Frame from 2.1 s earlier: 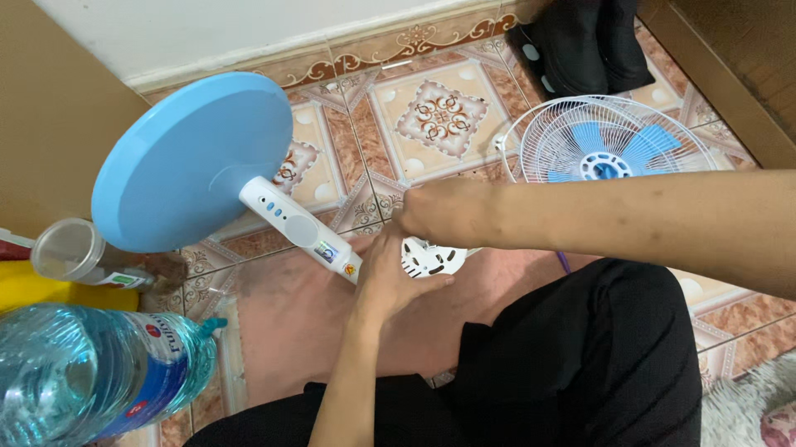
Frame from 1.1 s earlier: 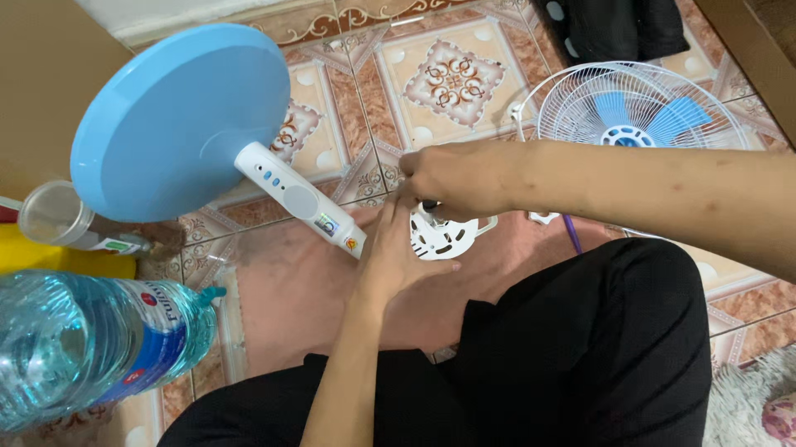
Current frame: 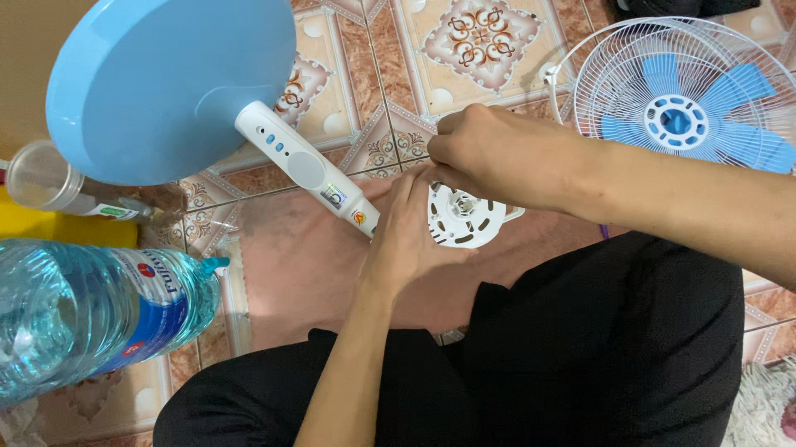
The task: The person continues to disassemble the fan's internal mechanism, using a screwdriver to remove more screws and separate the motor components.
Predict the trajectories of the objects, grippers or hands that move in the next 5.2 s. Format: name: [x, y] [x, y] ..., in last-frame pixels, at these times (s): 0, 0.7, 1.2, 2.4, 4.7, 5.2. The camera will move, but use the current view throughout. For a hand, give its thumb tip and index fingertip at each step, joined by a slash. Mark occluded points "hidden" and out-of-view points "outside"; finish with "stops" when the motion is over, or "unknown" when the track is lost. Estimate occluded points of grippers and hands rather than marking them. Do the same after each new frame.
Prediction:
left hand: [472, 261]/[441, 179] [471, 253]/[434, 173] [469, 254]/[434, 181] [471, 252]/[434, 171] outside outside
right hand: [448, 173]/[462, 177] [442, 182]/[458, 192] [438, 176]/[441, 183] [429, 185]/[434, 180] unknown

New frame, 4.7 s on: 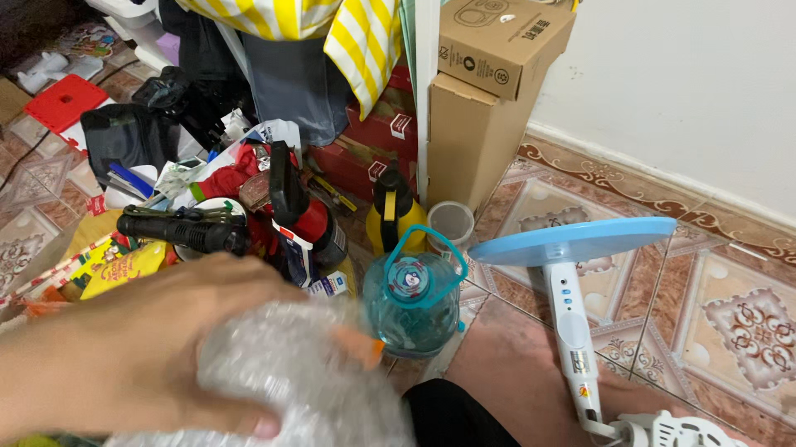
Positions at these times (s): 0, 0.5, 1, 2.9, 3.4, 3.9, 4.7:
bubble wrap sheet: [305, 379] [253, 385] [237, 384] [237, 384] [237, 384] hidden hidden
left hand: [277, 422]/[308, 312] [227, 422]/[287, 313] [228, 283]/[236, 287] unknown

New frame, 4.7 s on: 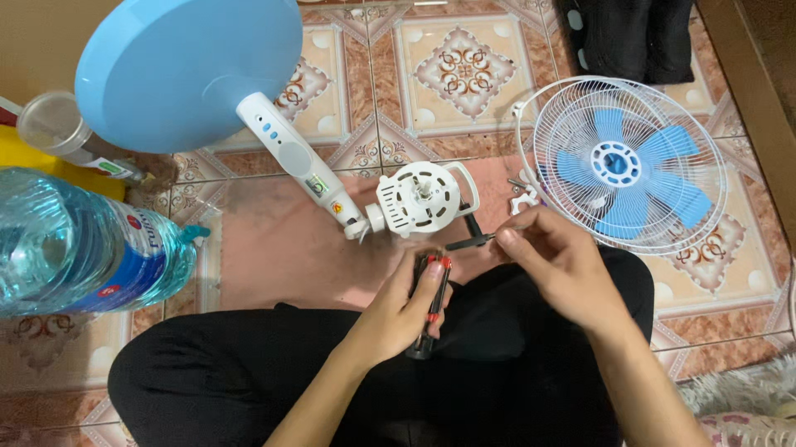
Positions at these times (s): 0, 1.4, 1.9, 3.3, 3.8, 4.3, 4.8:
red and black multi-bit screwdriver: [429, 304] [426, 288] [420, 288] [426, 282] stops
thin metal screwdriver bit: [490, 236] [451, 241] [481, 245] hidden hidden hidden hidden
left hand: [439, 272]/[450, 265] [445, 292]/[441, 273] [442, 296]/[432, 271] [435, 295]/[419, 270] [434, 291]/[418, 265] [434, 293]/[420, 267] [413, 290]/[403, 269]
right hand: [500, 240]/[496, 242] [468, 267]/[461, 250] [476, 268]/[472, 253] [419, 176]/[434, 184] [412, 185]/[431, 180] [427, 181]/[429, 187] [419, 186]/[421, 191]

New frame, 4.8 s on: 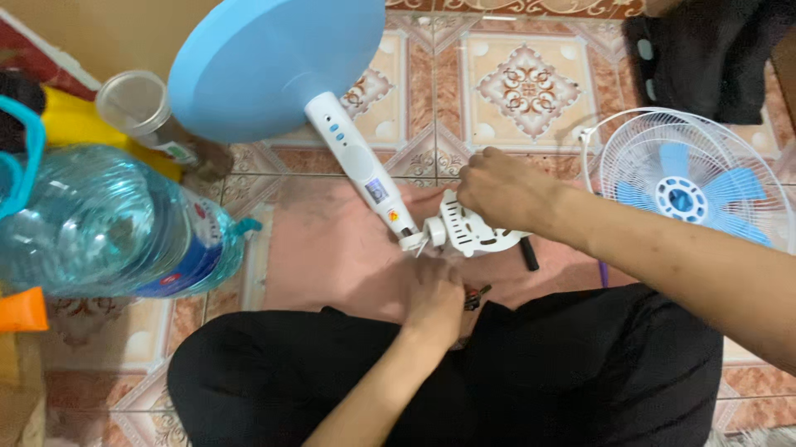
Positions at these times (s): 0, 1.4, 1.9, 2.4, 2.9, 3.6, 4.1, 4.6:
red and black multi-bit screwdriver: [473, 299] [438, 291] stops
left hand: [458, 307]/[450, 284] [481, 265]/[463, 201] [480, 260]/[463, 195] [479, 260]/[462, 189] [481, 263]/[464, 193] [458, 206]/[469, 196] [461, 208]/[454, 206] [464, 202]/[457, 201]
right hand: [481, 202]/[481, 206] [467, 204]/[476, 206] [459, 190]/[478, 198] [472, 198]/[484, 206] [474, 211]/[487, 198] [487, 208]/[487, 211] [480, 192]/[486, 198] [482, 194]/[485, 195]

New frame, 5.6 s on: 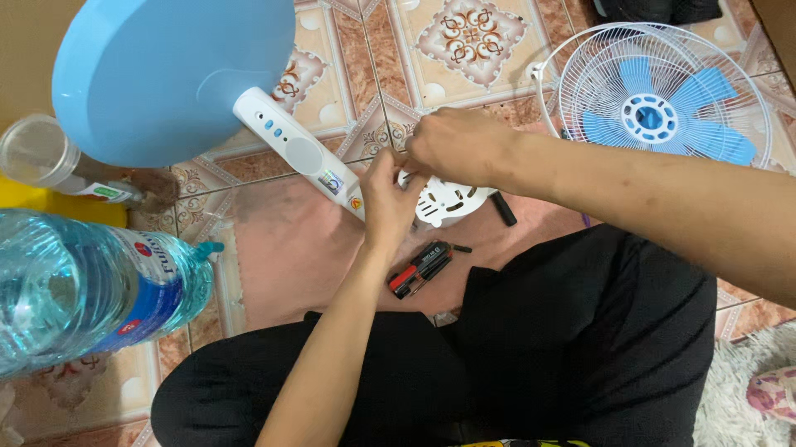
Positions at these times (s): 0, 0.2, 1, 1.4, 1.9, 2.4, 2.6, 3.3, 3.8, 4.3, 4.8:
red and black multi-bit screwdriver: [419, 269] [419, 269] [419, 269] [419, 269] [419, 269] [419, 269] [419, 269] [432, 260] [444, 274] [459, 292] [500, 308]
left hand: [426, 172]/[407, 173] [426, 168]/[411, 170] [426, 170]/[409, 166] [427, 190]/[413, 167] [423, 191]/[420, 170] [423, 189]/[420, 168] [422, 189]/[419, 168] [428, 273]/[409, 257] [404, 229]/[387, 222] [476, 291]/[464, 280] [523, 291]/[544, 279]
right hand: [425, 163]/[441, 169] [425, 165]/[431, 169] [424, 166]/[424, 167] [424, 165]/[424, 165] [413, 166]/[437, 164] [428, 165]/[422, 167] [421, 165]/[422, 163] [436, 175]/[428, 181] [221, 306]/[217, 310] outside [585, 280]/[594, 231]

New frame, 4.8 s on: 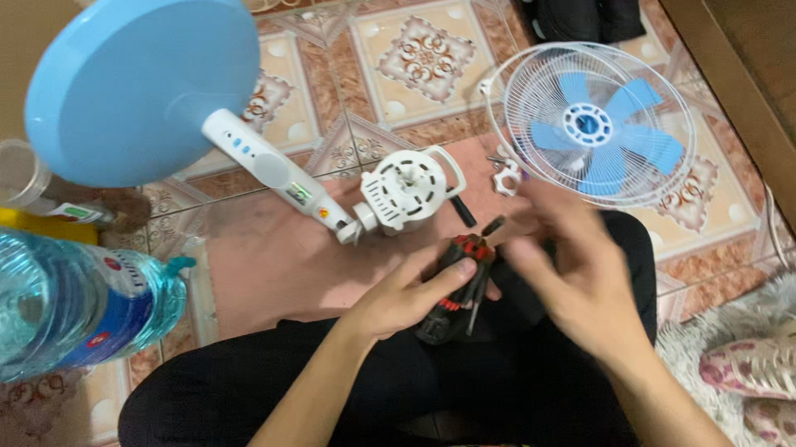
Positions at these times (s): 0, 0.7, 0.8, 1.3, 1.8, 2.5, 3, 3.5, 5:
red and black multi-bit screwdriver: [455, 288] [444, 252] [441, 250] [429, 247] [437, 272] [391, 303] [401, 297] [452, 255] [463, 310]
thin metal screwdriver bit: hidden hidden hidden [507, 199] [545, 151] hidden hidden hidden [504, 214]
left hand: [473, 270]/[494, 261] [424, 223]/[461, 221] [429, 227]/[449, 216] [414, 224]/[417, 211] [453, 288]/[432, 258] [494, 257]/[527, 244] [385, 327]/[382, 286] [446, 282]/[447, 270] [495, 302]/[477, 301]
right hand: [517, 250]/[521, 209] [478, 255]/[464, 243] [479, 252]/[469, 244] [517, 176]/[496, 184] [566, 127]/[541, 140] [576, 131]/[525, 134] [534, 138]/[511, 156] [496, 258]/[489, 260] [497, 225]/[479, 247]

